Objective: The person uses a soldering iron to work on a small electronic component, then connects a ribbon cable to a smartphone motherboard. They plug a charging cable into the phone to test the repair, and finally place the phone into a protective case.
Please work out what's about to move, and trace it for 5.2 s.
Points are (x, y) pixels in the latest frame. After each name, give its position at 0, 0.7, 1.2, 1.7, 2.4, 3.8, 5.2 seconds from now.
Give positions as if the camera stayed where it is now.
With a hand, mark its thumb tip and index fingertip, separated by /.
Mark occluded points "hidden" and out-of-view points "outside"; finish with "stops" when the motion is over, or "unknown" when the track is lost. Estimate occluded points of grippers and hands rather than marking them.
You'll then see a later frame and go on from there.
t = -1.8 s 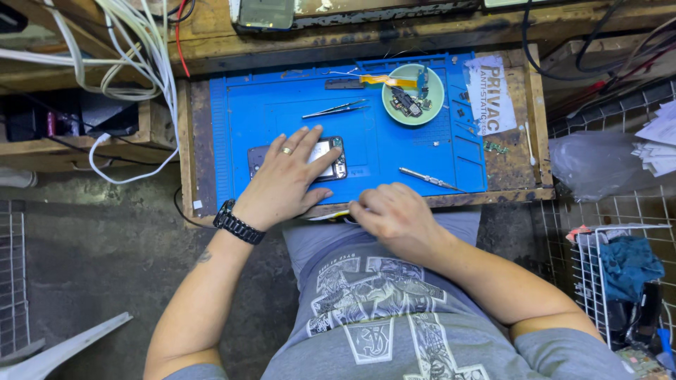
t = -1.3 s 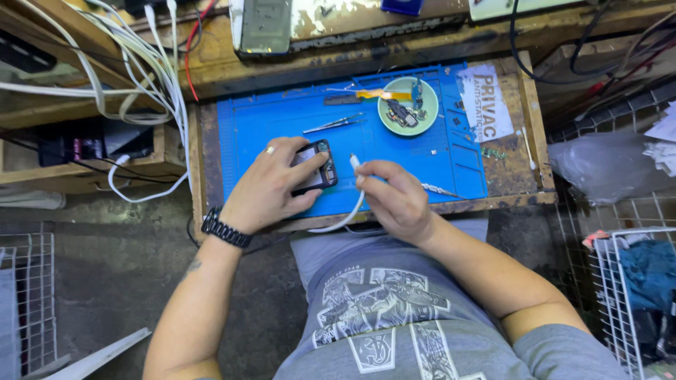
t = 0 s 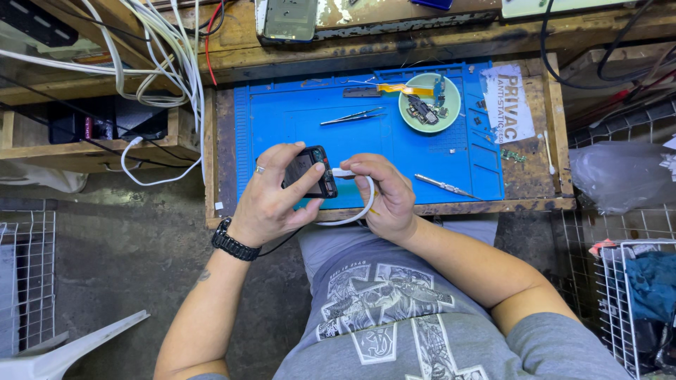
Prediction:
black smartphone with back cover removed: (302, 172) (302, 172) (301, 172) (303, 171) (305, 170) (317, 185) (232, 165)
white charging cable with yellow tape: (369, 206) (370, 199) (369, 200) (371, 200) (372, 192) (382, 208) (159, 152)
left hand: (316, 202)/(322, 166) (320, 199)/(326, 165) (320, 199)/(325, 163) (322, 200)/(327, 164) (325, 200)/(329, 165) (324, 210)/(340, 183) (215, 150)/(209, 142)
right hand: (355, 175)/(353, 166) (357, 170)/(355, 159) (358, 170)/(356, 161) (360, 169)/(358, 161) (356, 166)/(352, 157) (360, 179)/(343, 162) (223, 149)/(225, 133)

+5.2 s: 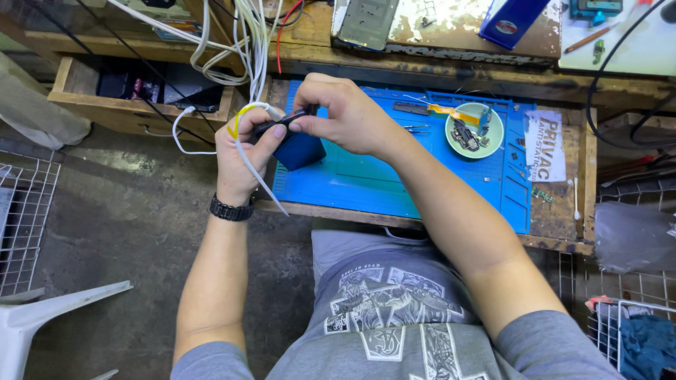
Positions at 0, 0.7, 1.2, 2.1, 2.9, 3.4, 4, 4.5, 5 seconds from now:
black smartphone with back cover removed: (298, 146) (300, 141) (306, 138) (309, 139) stops
white charging cable with yellow tape: (237, 118) (243, 109) (247, 99) stops
left hand: (284, 128)/(280, 120) (288, 119)/(285, 112) (290, 115)/(286, 107) (295, 118)/(292, 110) stops
right hand: (295, 129)/(301, 114) (298, 118)/(304, 112) (303, 114)/(308, 109) (308, 117)/(313, 111) stops

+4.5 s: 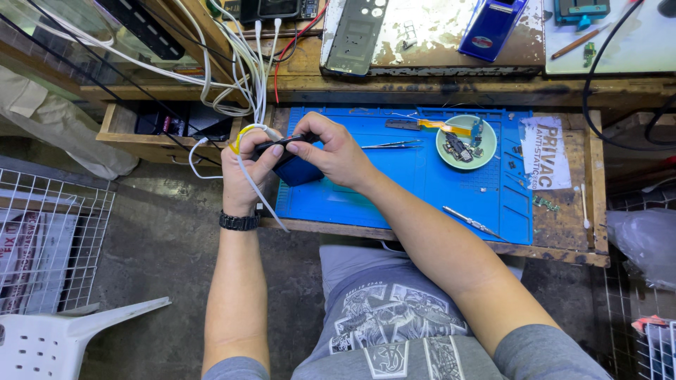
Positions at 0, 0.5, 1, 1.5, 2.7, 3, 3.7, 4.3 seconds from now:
black smartphone with back cover removed: (296, 166) (296, 166) (297, 165) (297, 165) (296, 166) (297, 166) (297, 166) (281, 171)
white charging cable with yellow tape: (239, 135) (239, 136) (240, 136) (240, 135) (240, 136) (240, 136) (241, 138) (244, 178)
right hand: (291, 147)/(296, 142) (291, 148)/(296, 142) (292, 147)/(297, 141) (292, 147)/(297, 141) (291, 148)/(297, 142) (291, 148)/(297, 143) (292, 149)/(297, 143) (294, 175)/(299, 167)

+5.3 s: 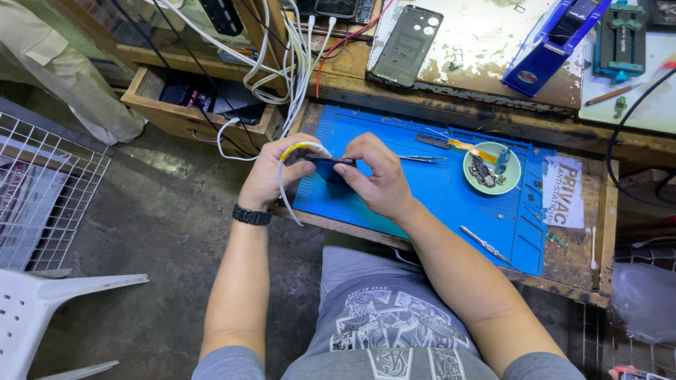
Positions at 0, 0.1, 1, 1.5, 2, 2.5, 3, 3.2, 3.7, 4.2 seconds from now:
black smartphone with back cover removed: (328, 170) (328, 169) (334, 164) (340, 162) (346, 161) (352, 199) (349, 250) (356, 258) stops
white charging cable with yellow tape: (284, 155) (283, 157) (274, 154) (288, 118) (301, 115) (288, 126) (289, 178) (295, 197) (305, 196) (311, 191)
left hand: (315, 170)/(320, 154) (305, 171)/(314, 155) (277, 211)/(265, 198) (275, 180)/(263, 168) (320, 175)/(309, 153) (335, 161)/(335, 149) (333, 208)/(335, 197) (341, 227)/(343, 212) (349, 230)/(349, 218) (352, 229)/(352, 213)
right hand: (338, 169)/(347, 162) (337, 169)/(346, 162) (337, 172)/(347, 164) (345, 162)/(357, 157) (350, 155)/(362, 152) (344, 162)/(348, 162) (339, 207)/(344, 210) (347, 223)/(352, 226) (348, 209)/(346, 207) (329, 207)/(332, 210)

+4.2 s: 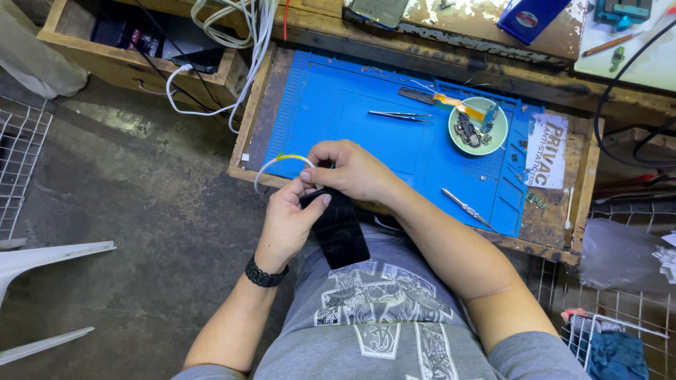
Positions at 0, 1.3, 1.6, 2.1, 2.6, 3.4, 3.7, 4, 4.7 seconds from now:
black smartphone with back cover removed: (339, 230) (340, 231) (341, 230) (346, 230) (351, 234) (352, 236) (348, 236) (331, 213) (324, 197)
white charging cable with yellow tape: (281, 157) (285, 159) (287, 157) (298, 107) (335, 154) (319, 183) (312, 181) (270, 142) (245, 136)
left hand: (328, 199)/(328, 180) (333, 200)/(332, 195) (334, 200)/(331, 195) (341, 204)/(339, 198) (348, 228)/(342, 220) (352, 226)/(345, 220) (346, 217)/(340, 211) (317, 181)/(314, 180) (293, 160)/(291, 159)
right hand: (302, 175)/(305, 179) (309, 177)/(316, 182) (309, 173)/(320, 179) (321, 127)/(328, 144) (357, 192)/(351, 191) (350, 211)/(344, 209) (342, 207)/(337, 202) (362, 136)/(353, 130) (366, 133)/(358, 130)

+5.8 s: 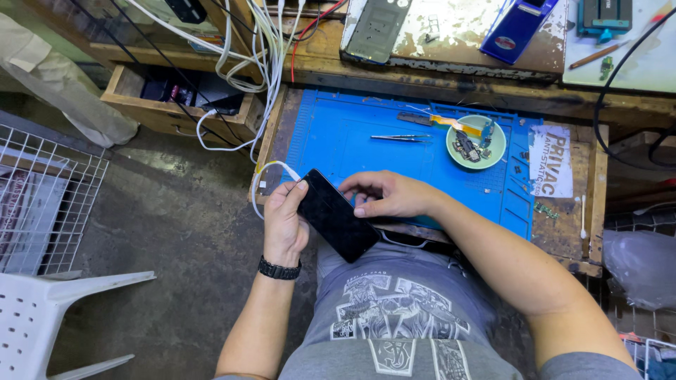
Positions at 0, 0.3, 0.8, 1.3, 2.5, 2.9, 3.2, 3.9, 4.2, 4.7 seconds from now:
black smartphone with back cover removed: (335, 216) (336, 215) (334, 209) (335, 208) (334, 210) (335, 211) (335, 210) (334, 206) (332, 199) (328, 206)
white charging cable with yellow tape: (263, 167) (259, 170) (254, 174) (255, 174) (256, 176) (257, 175) (257, 173) (255, 173) (248, 185) (247, 203)
left hand: (301, 184)/(301, 185) (297, 183)/(299, 184) (294, 183)/(295, 184) (293, 185)/(294, 186) (294, 185)/(294, 186) (294, 186)/(295, 186) (294, 184)/(295, 185) (293, 183)/(293, 183) (288, 188)/(288, 191) (285, 200)/(285, 201)
right hand: (357, 213)/(339, 193) (357, 216)/(339, 194) (357, 217)/(337, 198) (357, 217)/(336, 200) (357, 219)/(338, 202) (357, 219)/(338, 203) (357, 218)/(338, 202) (358, 209)/(343, 192) (356, 196)/(347, 184) (360, 183)/(353, 175)

